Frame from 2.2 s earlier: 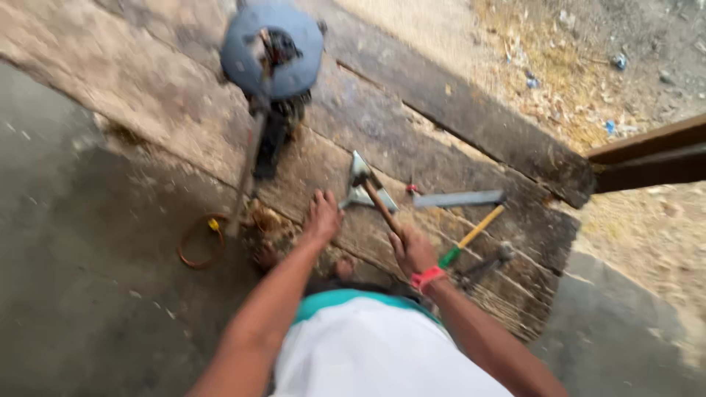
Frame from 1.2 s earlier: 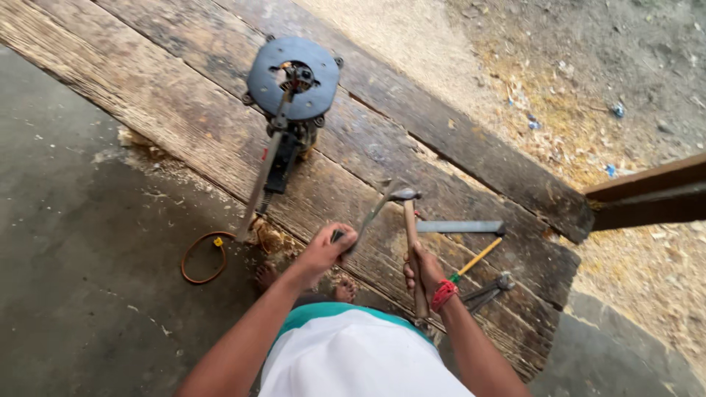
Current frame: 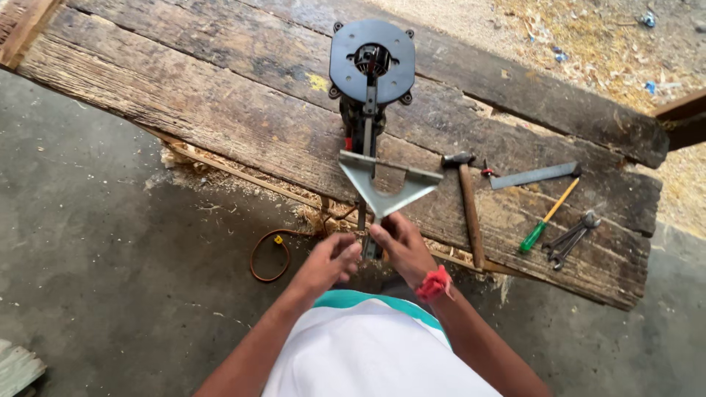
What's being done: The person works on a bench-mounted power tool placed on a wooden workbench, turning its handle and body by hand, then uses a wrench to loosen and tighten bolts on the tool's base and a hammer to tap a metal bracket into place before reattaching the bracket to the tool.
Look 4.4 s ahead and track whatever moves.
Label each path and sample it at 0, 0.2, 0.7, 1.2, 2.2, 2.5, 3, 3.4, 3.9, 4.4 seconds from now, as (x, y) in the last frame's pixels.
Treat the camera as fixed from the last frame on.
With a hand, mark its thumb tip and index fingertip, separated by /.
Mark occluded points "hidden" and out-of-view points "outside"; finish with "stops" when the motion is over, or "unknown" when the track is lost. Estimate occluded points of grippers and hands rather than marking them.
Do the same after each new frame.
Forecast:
triangular metal guide bracket: (385, 193) (381, 189) (367, 186) (367, 185) (370, 136) (371, 121) (370, 117) (370, 108) stops
left hand: (356, 246)/(357, 242) (371, 237)/(374, 234) (370, 240)/(372, 233) (373, 241)/(362, 220) (375, 188)/(364, 174) (375, 170)/(363, 158) (374, 164)/(359, 155) (374, 152)/(361, 146) (373, 147)/(362, 146) (374, 149)/(372, 151)
right hand: (373, 228)/(373, 229) (370, 221)/(368, 215) (363, 221)/(360, 212) (368, 220)/(360, 207) (377, 172)/(382, 148) (378, 156)/(389, 134) (384, 159)/(379, 151) (384, 156)/(381, 149) (384, 153)/(381, 146) (384, 157)/(383, 152)

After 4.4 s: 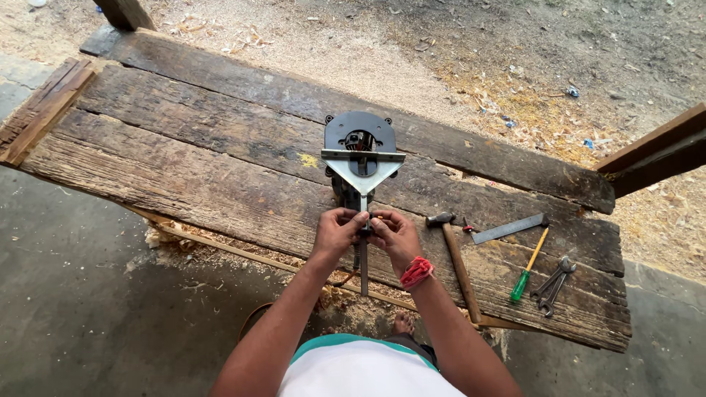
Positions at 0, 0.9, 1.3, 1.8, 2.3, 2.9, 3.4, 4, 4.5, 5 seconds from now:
power router with round black base: (360, 150) (360, 150) (360, 150) (360, 150) (360, 150) (360, 150) (352, 151) (345, 160) (344, 162) (407, 208)
left hand: (365, 215)/(363, 217) (365, 213)/(360, 216) (362, 224)/(360, 227) (331, 247)/(330, 248) (316, 204)/(318, 204) (302, 186)/(312, 189) (362, 130)/(365, 139) (343, 134)/(347, 137) (336, 146)/(340, 147) (359, 176)/(359, 179)
right hand: (375, 221)/(373, 216) (376, 218)/(372, 214) (376, 230)/(370, 227) (389, 268)/(380, 267) (410, 266)/(411, 259) (340, 239)/(364, 231) (343, 236)/(366, 221) (337, 256)/(344, 269) (357, 258)/(364, 260) (440, 314)/(439, 312)

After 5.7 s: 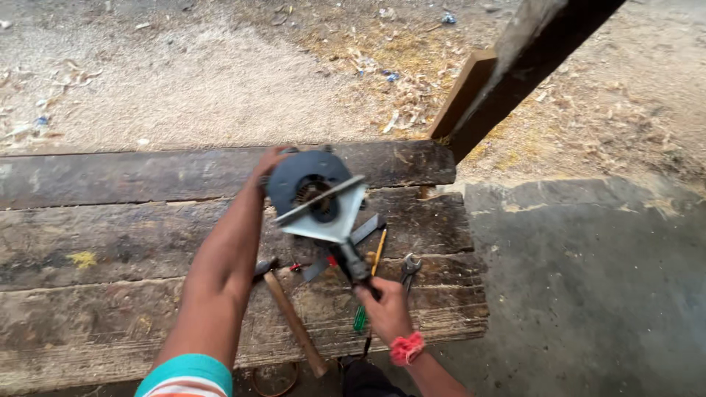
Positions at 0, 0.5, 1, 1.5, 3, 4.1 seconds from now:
power router with round black base: (314, 198) (286, 192) stops
wooden-handled hammer: (290, 314) (290, 314) (290, 314) (290, 314) (287, 318) (349, 240)
green-handled yellow screwdriver: (373, 276) (373, 276) (373, 276) (369, 280) (388, 211) (388, 211)
bunch of steel wrenches: (407, 276) (407, 276) (411, 275) (403, 275) (404, 202) (404, 202)
steel try square: (355, 237) (355, 237) (355, 237) (372, 243) (398, 174) (398, 174)
left hand: (306, 147)/(307, 143) (264, 144)/(265, 138) (321, 276)/(316, 264) (360, 280)/(356, 272) (301, 332)/(284, 338) (348, 262)/(343, 251)
right hand: (357, 288)/(357, 295) (329, 280)/(328, 284) (390, 268)/(406, 270) (387, 271)/(418, 246) (300, 278)/(290, 271) (449, 336)/(449, 327)

